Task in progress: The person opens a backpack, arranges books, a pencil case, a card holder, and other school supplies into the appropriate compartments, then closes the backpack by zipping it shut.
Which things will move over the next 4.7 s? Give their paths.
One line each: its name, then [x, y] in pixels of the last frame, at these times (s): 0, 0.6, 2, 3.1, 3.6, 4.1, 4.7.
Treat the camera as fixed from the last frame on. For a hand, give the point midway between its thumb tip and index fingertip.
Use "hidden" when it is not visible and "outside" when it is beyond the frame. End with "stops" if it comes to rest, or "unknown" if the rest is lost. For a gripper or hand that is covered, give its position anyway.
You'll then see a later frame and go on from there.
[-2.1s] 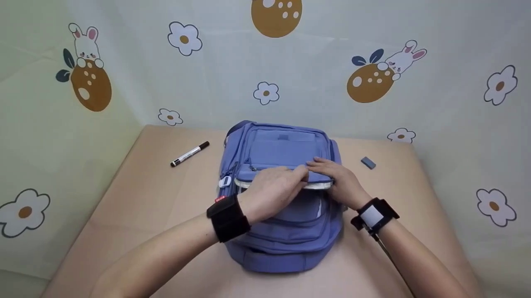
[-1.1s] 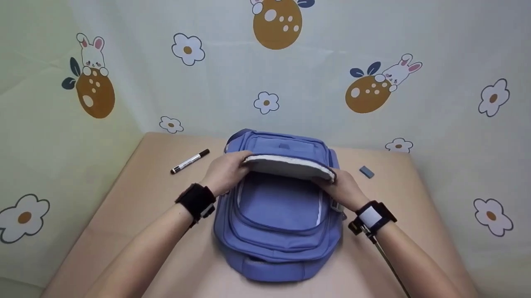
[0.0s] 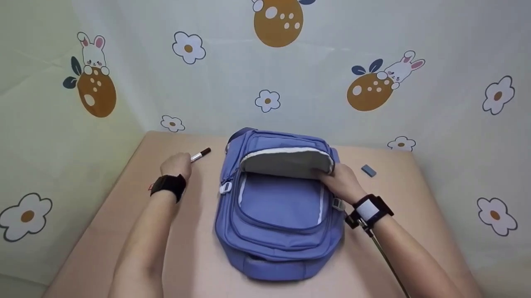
black and white marker pen: [194, 158] [196, 158] [299, 181] [314, 193] stops
left hand: [182, 167] [184, 169] [287, 196] [264, 161] [250, 171] [246, 167] [246, 165]
right hand: [316, 177] [314, 177] [318, 174] [312, 174] [312, 174] [312, 175] [363, 166]

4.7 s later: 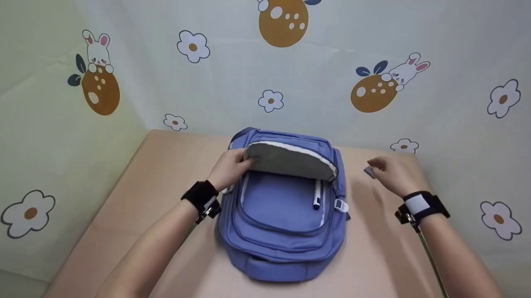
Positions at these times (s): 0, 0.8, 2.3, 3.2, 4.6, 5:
small blue-grey eraser: [370, 172] [367, 170] [300, 196] [295, 188] hidden hidden
left hand: [249, 165] [247, 165] [249, 162] [249, 163] [252, 174] [258, 202]
right hand: [366, 167] [370, 175] [305, 199] [296, 192] [332, 186] [330, 197]

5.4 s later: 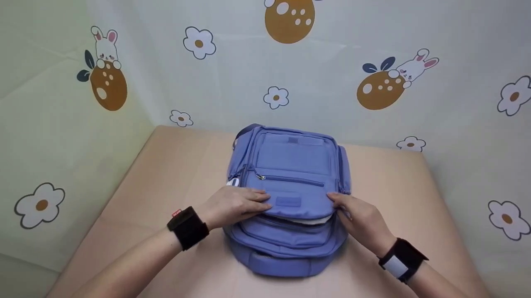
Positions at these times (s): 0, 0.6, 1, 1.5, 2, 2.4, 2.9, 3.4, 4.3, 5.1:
left hand: [262, 212] [277, 215] [313, 218] [312, 221] [313, 222] [315, 222] [314, 222] [313, 222] [289, 224] [291, 222]
right hand: [333, 206] [333, 216] [331, 215] [337, 203] [337, 184] [337, 186] [340, 194] [340, 211] [340, 211] [332, 230]

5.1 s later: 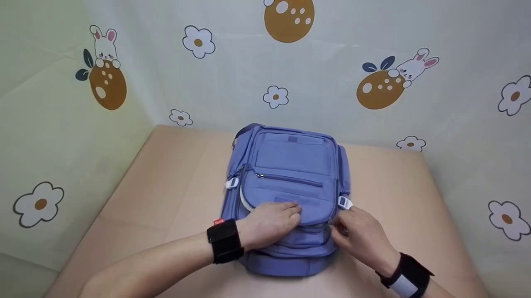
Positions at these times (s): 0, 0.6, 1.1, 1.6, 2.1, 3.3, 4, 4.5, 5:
left hand: [290, 222] [282, 221] [260, 216] [263, 215] [264, 216] [265, 217] [285, 234] [279, 228] [273, 228]
right hand: [331, 230] [323, 235] [324, 235] [316, 238] [292, 238] [314, 227] stops

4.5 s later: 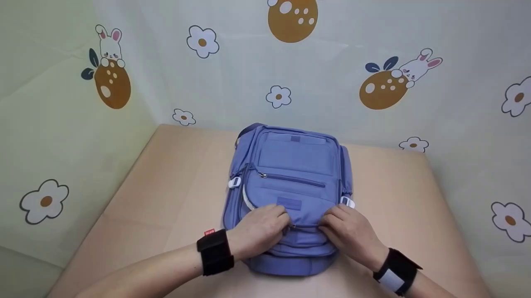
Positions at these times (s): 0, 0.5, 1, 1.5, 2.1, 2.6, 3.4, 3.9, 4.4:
left hand: [281, 227] [276, 227] [255, 221] [263, 225] [258, 224] [242, 211] [235, 200] [235, 200] [235, 185]
right hand: [317, 227] [318, 227] [318, 226] [302, 228] [289, 226] [289, 226] [284, 224] [270, 219] [271, 221]

